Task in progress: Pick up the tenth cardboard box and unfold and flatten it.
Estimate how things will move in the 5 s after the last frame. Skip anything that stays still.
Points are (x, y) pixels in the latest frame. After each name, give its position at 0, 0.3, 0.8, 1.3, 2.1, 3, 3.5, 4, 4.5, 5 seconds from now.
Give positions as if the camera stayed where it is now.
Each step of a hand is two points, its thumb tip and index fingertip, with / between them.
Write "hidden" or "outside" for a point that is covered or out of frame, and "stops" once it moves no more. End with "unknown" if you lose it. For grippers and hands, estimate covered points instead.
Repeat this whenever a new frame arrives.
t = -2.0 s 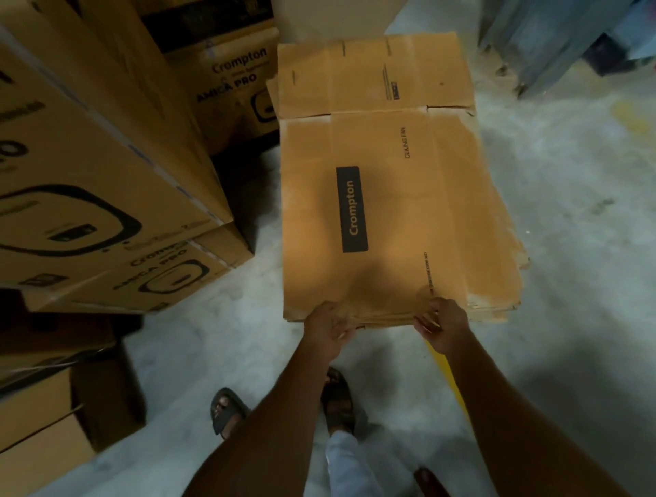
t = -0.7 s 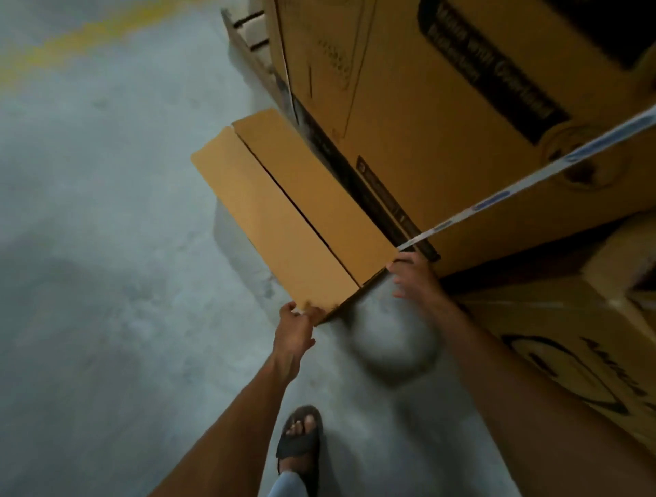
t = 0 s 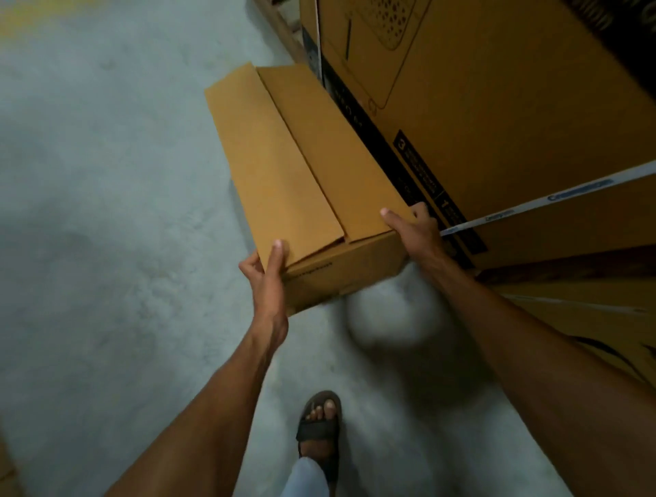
Crompton ceiling fan cardboard box: (313, 190) (285, 201) hidden hidden hidden hidden hidden hidden hidden hidden
left hand: (283, 238)/(267, 251) (227, 214)/(194, 228) unknown
right hand: (385, 205)/(404, 207) (394, 190)/(420, 193) unknown

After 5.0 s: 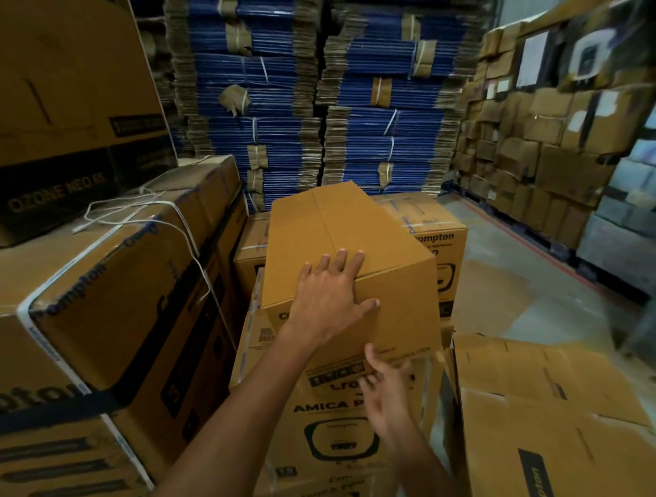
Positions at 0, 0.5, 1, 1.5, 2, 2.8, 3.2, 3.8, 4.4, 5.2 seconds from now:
Crompton ceiling fan cardboard box: (348, 272) (350, 225) (348, 282) (355, 299) (356, 293) (354, 294) (358, 297) (364, 293) (345, 297) (349, 292)
left hand: (379, 296)/(359, 246) (324, 231)/(292, 209) (359, 340)/(349, 333) (337, 391)/(345, 393) (345, 276)/(341, 268) (340, 277)/(344, 273) (386, 305)/(377, 295) (399, 282)/(373, 251) (362, 281)/(351, 270) (345, 305)/(344, 280)
right hand: (359, 350)/(400, 347) (385, 229)/(427, 174) (339, 268)/(308, 228) (346, 310)/(343, 295) (350, 295)/(347, 293) (339, 280)/(352, 269) (357, 278)/(359, 274) (399, 227)/(385, 229) (344, 272)/(339, 266) (342, 322)/(344, 280)

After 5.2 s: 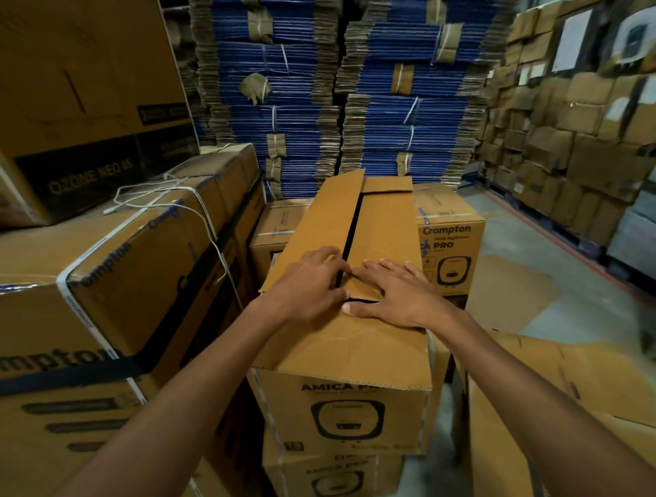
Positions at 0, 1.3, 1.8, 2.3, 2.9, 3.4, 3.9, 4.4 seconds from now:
Crompton ceiling fan cardboard box: (354, 277) (386, 269) (374, 263) (381, 260) (407, 255) (400, 252) (401, 255) (383, 251)
left hand: (349, 289)/(349, 266) (375, 233)/(350, 199) (332, 226)/(321, 186) (329, 246)/(310, 211) (329, 243)/(318, 258) (234, 238)/(256, 224) (227, 247)/(233, 207) (220, 257)/(228, 203)
right hand: (344, 304)/(350, 266) (360, 198)/(367, 224) (403, 233)/(404, 218) (414, 235)/(412, 209) (384, 284)/(383, 260) (386, 287)/(385, 263) (355, 248)/(371, 250) (380, 172)/(369, 149)

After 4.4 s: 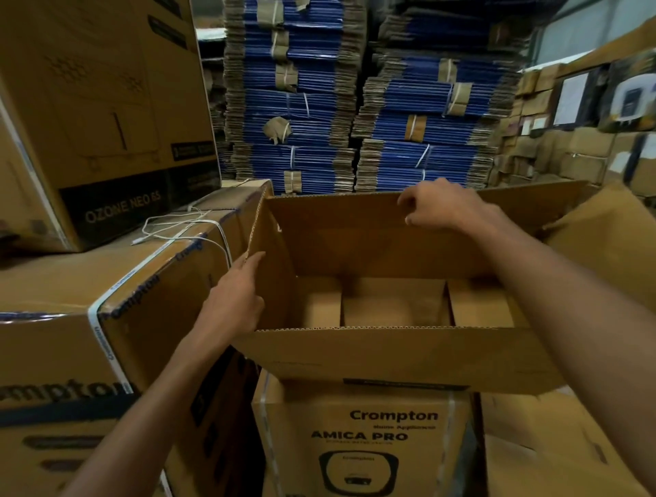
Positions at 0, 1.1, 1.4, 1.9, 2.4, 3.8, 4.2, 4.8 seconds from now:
Crompton ceiling fan cardboard box: (410, 297) (406, 283) (405, 280) (395, 283) (391, 271) (388, 290) (393, 246) (413, 248)
left hand: (249, 295)/(260, 242) (283, 234)/(281, 227) (277, 236)/(286, 240) (290, 299)/(273, 285) (303, 353)/(282, 326) (273, 296)/(272, 299) unknown
right hand: (408, 219)/(396, 198) (444, 228)/(440, 225) (525, 275)/(519, 259) (505, 328)/(534, 320) (493, 336)/(515, 322) (526, 289)/(517, 292) (539, 221)/(531, 234) (394, 283)/(386, 262)

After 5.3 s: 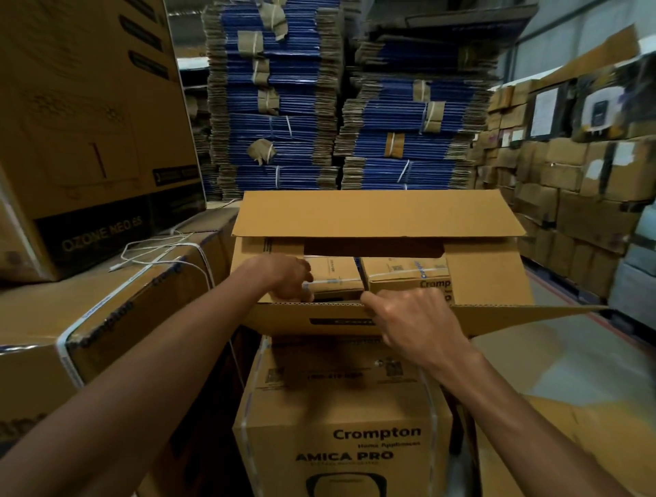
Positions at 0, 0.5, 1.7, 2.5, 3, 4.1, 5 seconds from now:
Crompton ceiling fan cardboard box: (381, 264) (378, 248) (375, 251) (368, 246) (383, 244) (371, 278) (369, 339)
left hand: (314, 295)/(311, 275) (322, 196)/(309, 165) (250, 264)/(246, 220) (254, 257)/(243, 223) (255, 256)/(252, 217) (359, 327)/(353, 322) (332, 378)/(328, 374)
right hand: (372, 317)/(366, 303) (371, 339)/(365, 324) (374, 295)/(373, 287) (445, 267)/(474, 230) (374, 278)/(399, 279) (383, 196)/(400, 205) (423, 369)/(422, 375)

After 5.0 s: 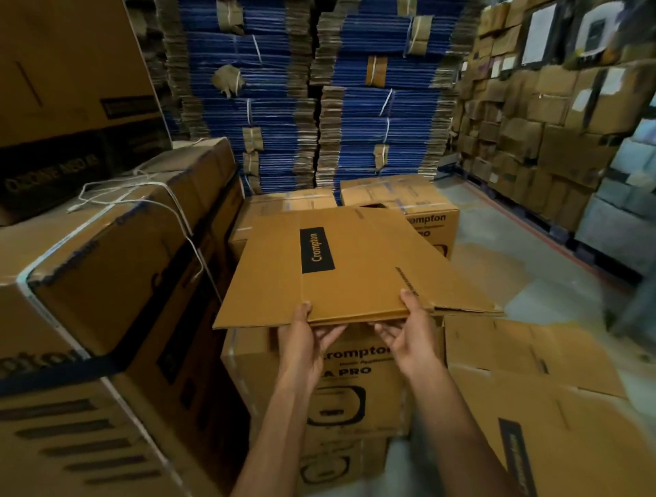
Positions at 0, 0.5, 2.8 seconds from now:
Crompton ceiling fan cardboard box: (346, 266) (343, 283) (570, 450)
left hand: (311, 304)/(308, 301) (300, 328)/(296, 327) outside
right hand: (398, 291)/(397, 298) (393, 316)/(395, 316) outside

